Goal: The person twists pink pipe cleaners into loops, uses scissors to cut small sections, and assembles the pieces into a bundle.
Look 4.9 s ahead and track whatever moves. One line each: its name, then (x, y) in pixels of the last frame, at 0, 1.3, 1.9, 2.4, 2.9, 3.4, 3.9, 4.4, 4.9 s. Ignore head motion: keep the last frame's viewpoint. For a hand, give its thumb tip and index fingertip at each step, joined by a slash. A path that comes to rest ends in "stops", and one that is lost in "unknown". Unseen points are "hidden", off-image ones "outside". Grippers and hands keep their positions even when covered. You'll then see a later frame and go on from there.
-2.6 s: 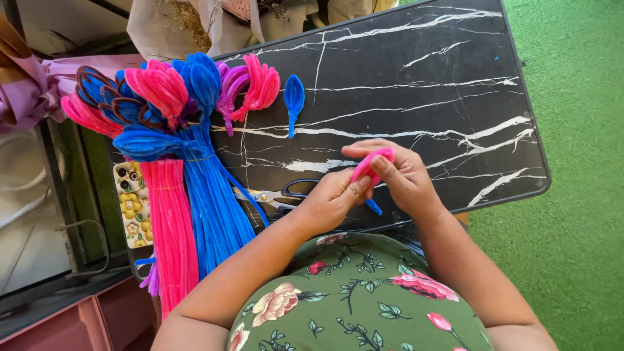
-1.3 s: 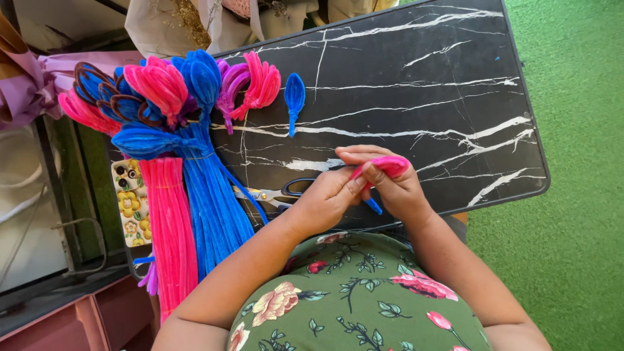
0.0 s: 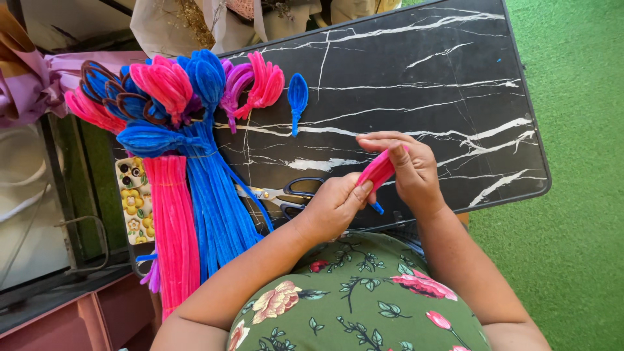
right hand: (394, 146)/(361, 144) (381, 151)/(359, 150) (367, 170)/(351, 149) (388, 143)/(363, 144) (395, 151)/(361, 146) (366, 171)/(338, 160) (362, 161)/(345, 158) (379, 150)/(361, 150) (362, 161)/(347, 159)

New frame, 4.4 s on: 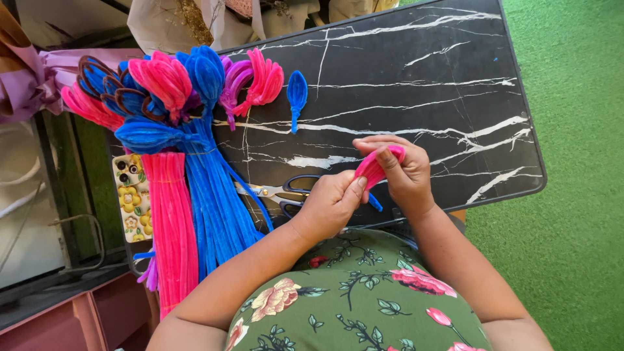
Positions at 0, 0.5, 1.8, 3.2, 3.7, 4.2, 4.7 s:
pink pipe cleaner petal: (377, 165) (380, 161) (380, 212) (381, 225) (380, 224) (378, 220) (373, 212)
left hand: (359, 177)/(367, 201) (360, 175)/(363, 194) (362, 187)/(349, 181) (355, 225)/(364, 223) (354, 225)/(362, 220) (361, 213)/(363, 215) (358, 208)/(356, 218)
right hand: (379, 146)/(361, 146) (362, 157)/(347, 156) (376, 196)/(367, 223) (373, 229)/(365, 246) (373, 225)/(365, 246) (369, 223)/(362, 241) (363, 216)/(355, 233)

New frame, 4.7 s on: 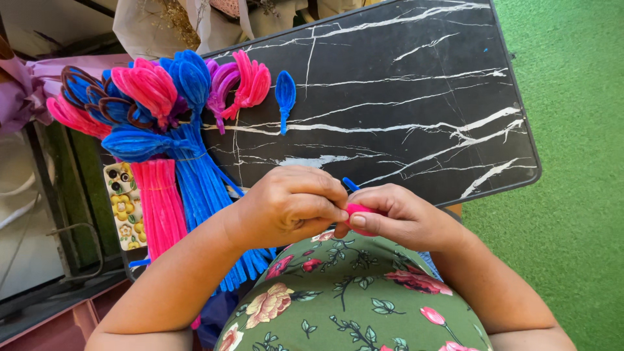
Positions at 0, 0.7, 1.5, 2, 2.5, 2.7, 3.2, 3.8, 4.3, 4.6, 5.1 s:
pink pipe cleaner petal: (360, 214) (348, 211) (339, 206) (350, 172) (341, 171) (346, 168) (358, 161) (332, 218) (352, 160) (349, 166) (334, 161)
left hand: (344, 212)/(342, 221) (338, 213)/(352, 217) (328, 199)/(336, 196) (343, 186)/(351, 183) (346, 191)/(340, 194) (349, 177)/(339, 187) (357, 179)/(354, 177) (345, 201)/(342, 200) (361, 170)/(358, 172) (355, 181)/(349, 178) (344, 167)/(345, 164)
right hand: (351, 218)/(344, 235) (336, 217)/(346, 238) (350, 211)/(349, 229) (365, 178)/(359, 194) (350, 175)/(349, 180) (346, 196)/(357, 204) (374, 167)/(368, 174) (347, 218)/(356, 221) (362, 169)/(355, 181) (360, 175)/(354, 195) (342, 174)/(346, 177)

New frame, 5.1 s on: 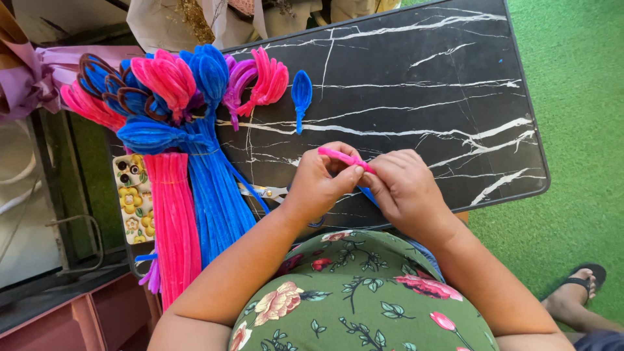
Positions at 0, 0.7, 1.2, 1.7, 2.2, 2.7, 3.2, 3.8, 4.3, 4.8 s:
pink pipe cleaner petal: (353, 162) (369, 158) (368, 162) (373, 155) (386, 166) (382, 176) (378, 172) (366, 169) (369, 171) (373, 170)
left hand: (362, 169)/(362, 166) (356, 150)/(357, 150) (357, 156)/(350, 140) (359, 158)/(351, 137) (361, 176)/(366, 144) (381, 197)/(362, 200) (375, 195)/(364, 196) (366, 151)/(365, 155) (364, 154)/(367, 163) (369, 155)/(372, 164)
right hand: (362, 175)/(365, 179) (372, 158)/(362, 167) (376, 154)/(371, 160) (381, 151)/(380, 150) (374, 168)/(379, 168) (377, 158)/(383, 178) (363, 167)/(369, 173) (363, 174)/(362, 180) (373, 166)/(369, 170) (377, 160)/(371, 168)

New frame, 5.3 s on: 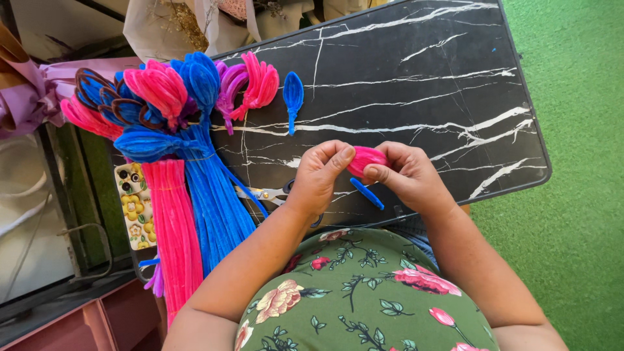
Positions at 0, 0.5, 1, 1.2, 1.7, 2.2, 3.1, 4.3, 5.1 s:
pink pipe cleaner petal: (365, 161) (362, 158) (368, 156) (363, 153) (363, 153) (363, 154) (350, 148) (247, 156) (265, 139)
left hand: (351, 147)/(356, 159) (357, 145)/(360, 151) (359, 144)/(362, 152) (357, 132)/(361, 141) (366, 131)/(368, 142) (368, 148)/(372, 152) (336, 129)/(343, 130) (241, 158)/(239, 153) (263, 133)/(250, 121)
right hand: (363, 169)/(362, 169) (365, 160)/(360, 164) (358, 168)/(368, 173) (359, 173)/(357, 168) (364, 171)/(362, 174) (366, 177)/(365, 182) (365, 170)/(361, 158) (308, 189)/(300, 174) (357, 200)/(355, 170)

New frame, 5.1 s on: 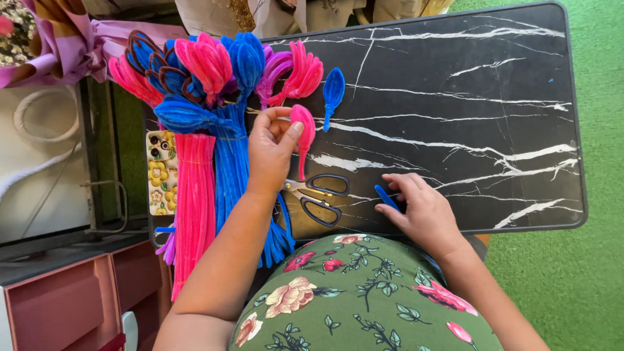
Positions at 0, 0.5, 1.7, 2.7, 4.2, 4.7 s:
pink pipe cleaner petal: (303, 132) (311, 141) (334, 69) stops
blue pipe cleaner petal: (333, 93) (333, 93) (371, 68) (365, 62) stops
bundle of straight pink pipe cleaners: (195, 214) (195, 214) (195, 214) (196, 208) (122, 228) (234, 139)
left hand: (302, 125)/(291, 111) (309, 135)/(313, 125) (319, 76)/(318, 78) (203, 169)/(179, 146) (125, 218)/(116, 189) (270, 136)/(235, 101)
right hand: (381, 209)/(385, 179) (340, 145)/(327, 117) (358, 110)/(364, 81) (363, 117)/(369, 100) (364, 116)/(365, 109) (268, 225)/(272, 141)

